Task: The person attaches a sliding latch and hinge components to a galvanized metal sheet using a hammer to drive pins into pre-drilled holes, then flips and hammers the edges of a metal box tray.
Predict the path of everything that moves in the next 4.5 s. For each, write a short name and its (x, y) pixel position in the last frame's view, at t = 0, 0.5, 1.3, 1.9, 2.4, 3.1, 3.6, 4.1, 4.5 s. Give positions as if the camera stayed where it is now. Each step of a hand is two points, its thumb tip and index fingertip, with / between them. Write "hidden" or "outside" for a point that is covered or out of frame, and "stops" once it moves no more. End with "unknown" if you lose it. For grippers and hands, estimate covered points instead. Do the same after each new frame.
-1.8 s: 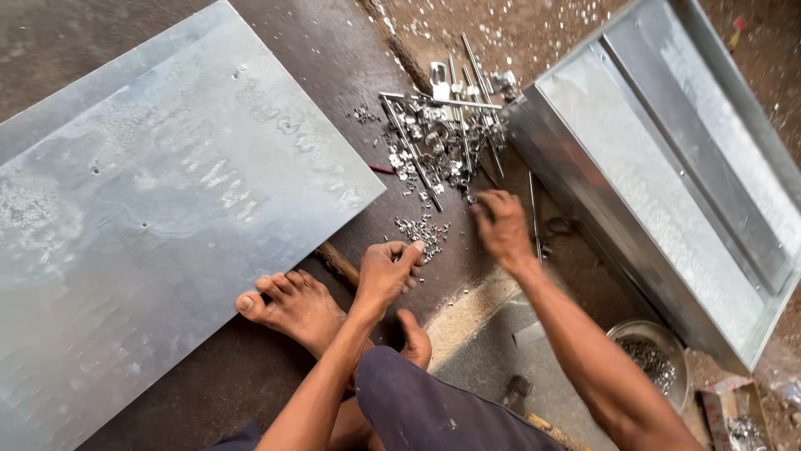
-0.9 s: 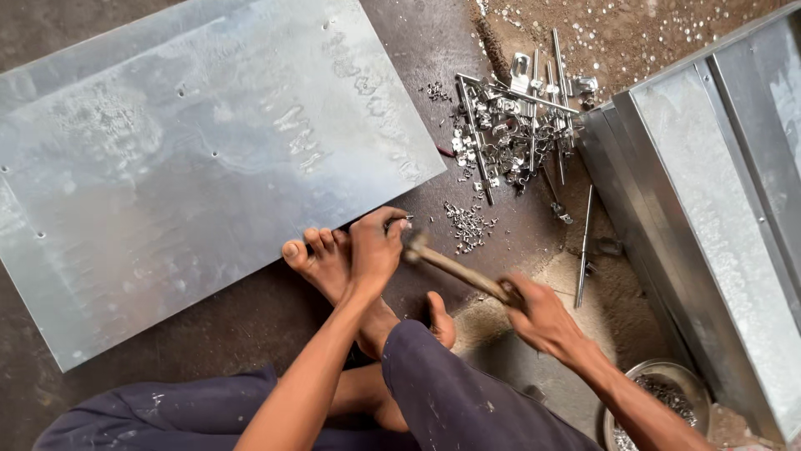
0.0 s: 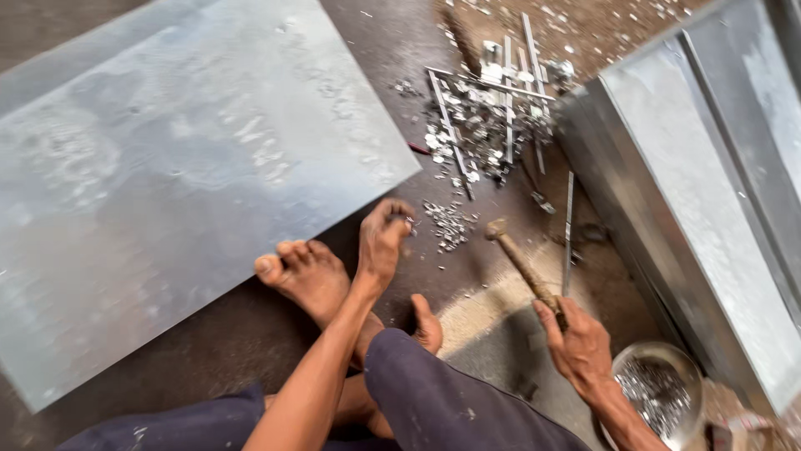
sliding latch bolt with hasp: (568, 236) (568, 236) (494, 214) (279, 184) (233, 199) (219, 337) (176, 214) (168, 243) (162, 263)
small steel guide bracket: hidden hidden hidden (79, 270) (91, 272) (205, 359) (169, 175) (170, 210) (115, 230)
small steel guide bracket: hidden hidden hidden (167, 236) (167, 236) (191, 243) (207, 230) (206, 259) (236, 274)
left hand: (408, 223)/(413, 213) (495, 215)/(495, 203) (198, 258)/(200, 220) (129, 265)/(116, 252) (162, 263)/(157, 255) (151, 247)/(168, 242) (171, 259)/(155, 240) (183, 332)/(186, 318) (176, 298)/(162, 279)
right hand: (538, 307)/(550, 304) (590, 266)/(593, 248) (510, 238)/(511, 223) (286, 228)/(283, 236) (254, 244)/(254, 251) (242, 316)/(272, 333) (221, 245)/(211, 235) (211, 272)/(207, 268) (227, 252)/(215, 237)

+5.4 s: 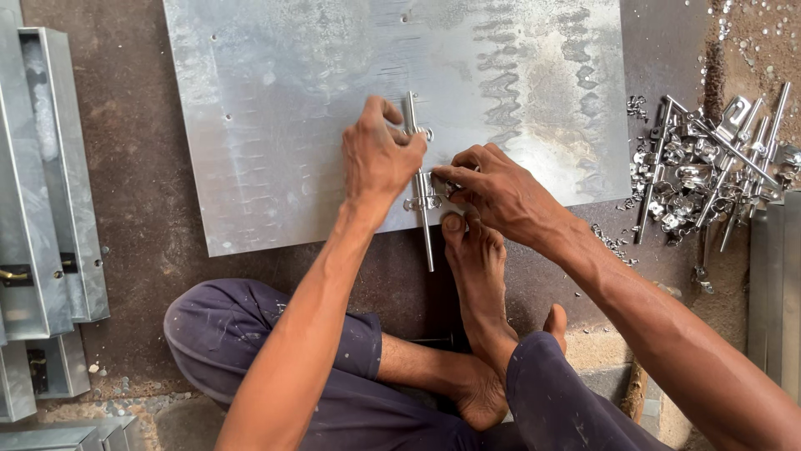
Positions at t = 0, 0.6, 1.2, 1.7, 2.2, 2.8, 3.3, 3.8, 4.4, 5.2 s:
sliding latch bolt with hasp: (421, 183) (445, 186) (445, 186) (402, 186) (399, 186) (396, 188) (394, 185) (395, 188) (392, 188) (396, 199)
small steel guide bracket: (419, 135) (441, 120) (441, 120) (395, 124) (390, 122) (389, 124) (390, 121) (393, 124) (389, 122) (399, 125)
short red pencil: hidden hidden hidden (456, 211) (441, 208) (435, 212) (417, 206) (425, 114) (397, 119) (423, 198)
left hand: (418, 132)/(395, 115) (348, 167)/(334, 157) (394, 177)/(370, 123) (408, 206)/(394, 99) (408, 202)/(394, 101) (408, 203)/(392, 104) (409, 200)/(393, 101) (409, 199)/(396, 103) (408, 197)/(394, 99) (370, 163)/(380, 168)
right hand: (454, 203)/(435, 172) (666, 237)/(669, 226) (651, 186)/(661, 159) (443, 217)/(442, 202) (428, 218)/(426, 199) (418, 220)/(416, 204) (411, 207)/(405, 192) (412, 118)/(411, 111) (390, 129)/(386, 116) (430, 223)/(426, 207)

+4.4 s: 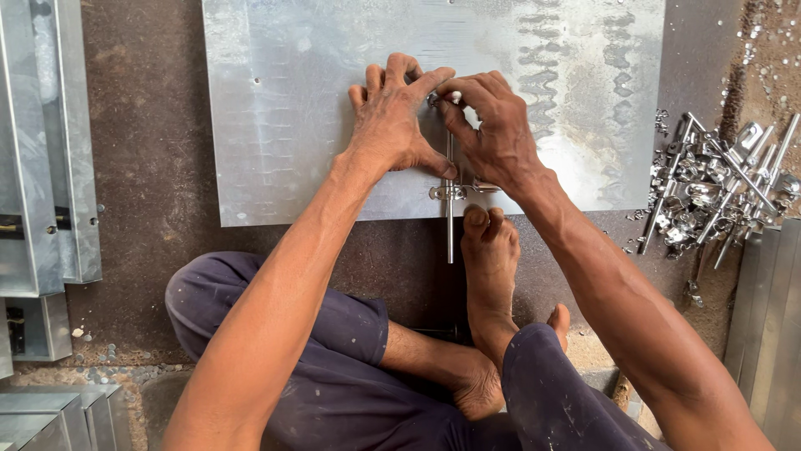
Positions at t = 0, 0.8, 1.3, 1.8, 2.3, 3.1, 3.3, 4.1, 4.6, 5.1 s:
galvanized metal tray panel: (436, 65) (436, 65) (436, 65) (436, 65) (436, 65) (455, 63) (466, 59) (468, 103) stops
wooden-handled hammer: (622, 388) (622, 388) (622, 388) (622, 388) (622, 388) (622, 388) (622, 388) (622, 388) (660, 372) (625, 334)
sliding latch bolt with hasp: (451, 173) (477, 187) (472, 180) (474, 180) (459, 177) (454, 292) stops
small steel guide bracket: (443, 100) (464, 105) (464, 105) (464, 105) (484, 135) (476, 249) (476, 249) hidden hidden hidden
small steel latch staple: hidden hidden (494, 181) (498, 183) (579, 246) stops
short red pencil: (448, 98) (483, 192) (524, 206) (528, 186) hidden hidden hidden (527, 261) stops
left hand: (449, 184)/(451, 76) (428, 142)/(431, 149) (489, 199)/(493, 175) (485, 197)/(491, 178) (451, 183)/(471, 132) (341, 178)/(364, 196) (346, 159)/(369, 181) (402, 274)/(405, 269) (418, 322)/(423, 321) (430, 220)/(429, 212)
right hand: (446, 108)/(444, 93) (487, 216)/(482, 198) (507, 209)/(512, 190) (510, 188)/(515, 171) (539, 241)/(549, 240) (654, 197)/(635, 210) (696, 174)/(682, 199) (611, 246)/(605, 241) (623, 379)/(640, 387) (595, 367)/(593, 341)

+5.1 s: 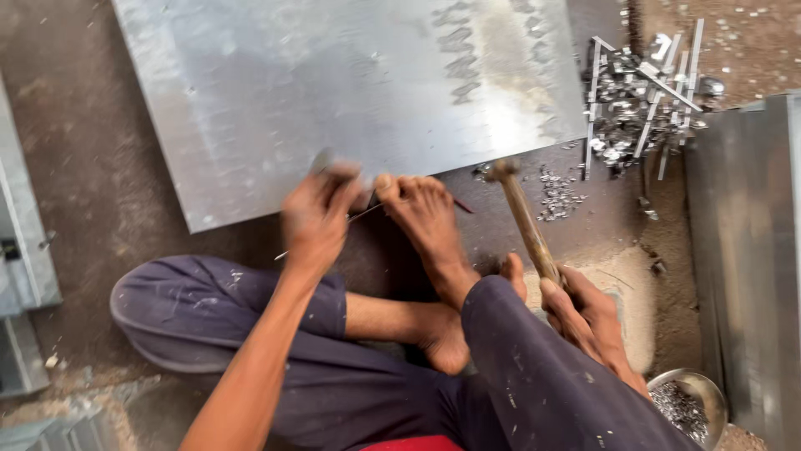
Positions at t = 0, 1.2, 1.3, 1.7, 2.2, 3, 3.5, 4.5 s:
wooden-handled hammer: (528, 228) (516, 205) (480, 208) (479, 192) (487, 203) (584, 186) (519, 203) (550, 191)
dark steel punch: (325, 169) (379, 155) (383, 155) (360, 131) (405, 150) (439, 120) (435, 128) (170, 148)
left hand: (355, 185)/(353, 177) (384, 161)/(385, 152) (386, 161)/(387, 152) (389, 148)/(392, 141) (406, 157)/(407, 146) (441, 133)/(440, 124) (437, 125)/(442, 119) (188, 133)/(184, 132)
right hand: (548, 287)/(546, 267) (543, 265)/(538, 235) (516, 257)/(511, 227) (519, 253)/(514, 223) (530, 256)/(524, 230) (578, 249)/(575, 253) (549, 259)/(546, 238) (563, 257)/(560, 239)

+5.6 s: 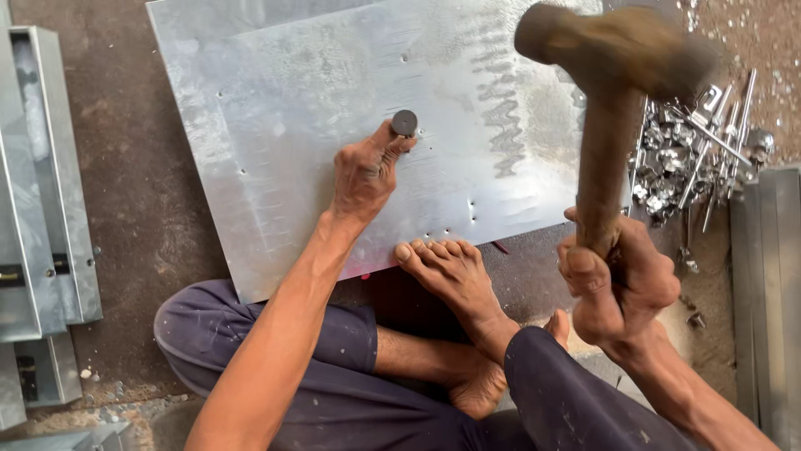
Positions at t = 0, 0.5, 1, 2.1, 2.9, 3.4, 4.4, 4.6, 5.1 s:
wooden-handled hammer: (606, 144) (509, 160) (498, 167) (534, 331) stops
sliding latch bolt with hasp: hidden hidden hidden (379, 274) (350, 265) (337, 267) stops
small steel guide bracket: hidden hidden hidden (363, 278) (294, 282) (422, 242) (440, 265) (439, 262) (408, 151)
dark steel punch: (403, 127) (369, 95) (428, 113) hidden (421, 322) stops
left hand: (406, 135)/(403, 125) (406, 118)/(410, 118) (432, 126)/(433, 108) (365, 273)/(339, 231) (291, 295)/(290, 260) (424, 261)/(425, 238) (429, 280)/(432, 264) (425, 274)/(430, 257) (392, 151)/(396, 146)
right hand: (575, 241)/(573, 220) (535, 236)/(532, 219) (543, 234)/(541, 227) (561, 234)/(567, 200) (598, 220)/(599, 214) (501, 255)/(494, 243) (448, 261)/(440, 251) (445, 262)/(444, 238) (425, 146)/(426, 137)

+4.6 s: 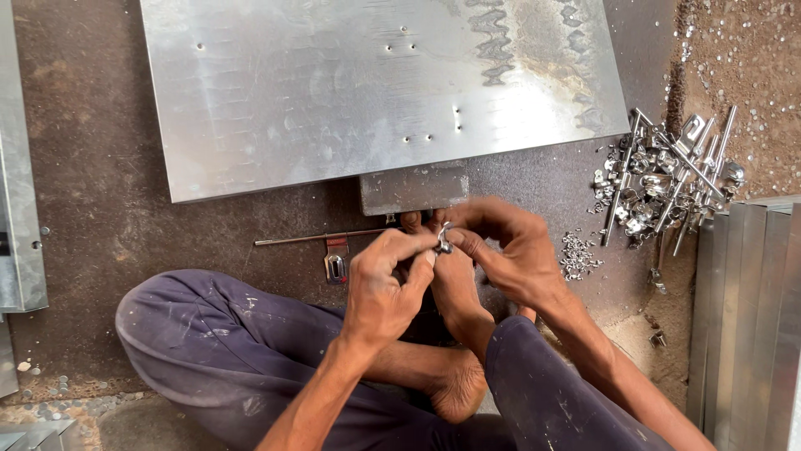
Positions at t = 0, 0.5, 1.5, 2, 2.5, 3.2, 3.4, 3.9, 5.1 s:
galvanized metal tray panel: (380, 50) (380, 50) outside (383, 58) (370, 39) outside (334, 37) (332, 75) (338, 64)
wooden-handled hammer: (538, 312) (538, 312) (538, 312) (538, 312) (538, 312) (538, 312) (538, 312) (538, 312) (501, 216)
small steel guide bracket: (443, 241) (417, 130) hidden hidden hidden hidden hidden hidden hidden
rectangular steel anvil block: (414, 187) (414, 187) (414, 187) hidden hidden (413, 99) (417, 168) hidden hidden
left hand: (430, 250)/(435, 234) (402, 126)/(406, 122) (316, 106)/(313, 117) (339, 185)/(333, 161) (410, 146)/(413, 143) (351, 23)/(362, 28) (371, 150)/(373, 140) (394, 208)/(398, 197) (391, 200)/(379, 181)
right hand: (451, 240)/(450, 217) (435, 126)/(436, 118) (570, 20)/(606, 23) (482, 131)/(463, 126) (499, 167)/(446, 149) (377, 106)/(424, 83) (503, 137)/(491, 126) (490, 175)/(497, 169) (518, 273)/(505, 256)

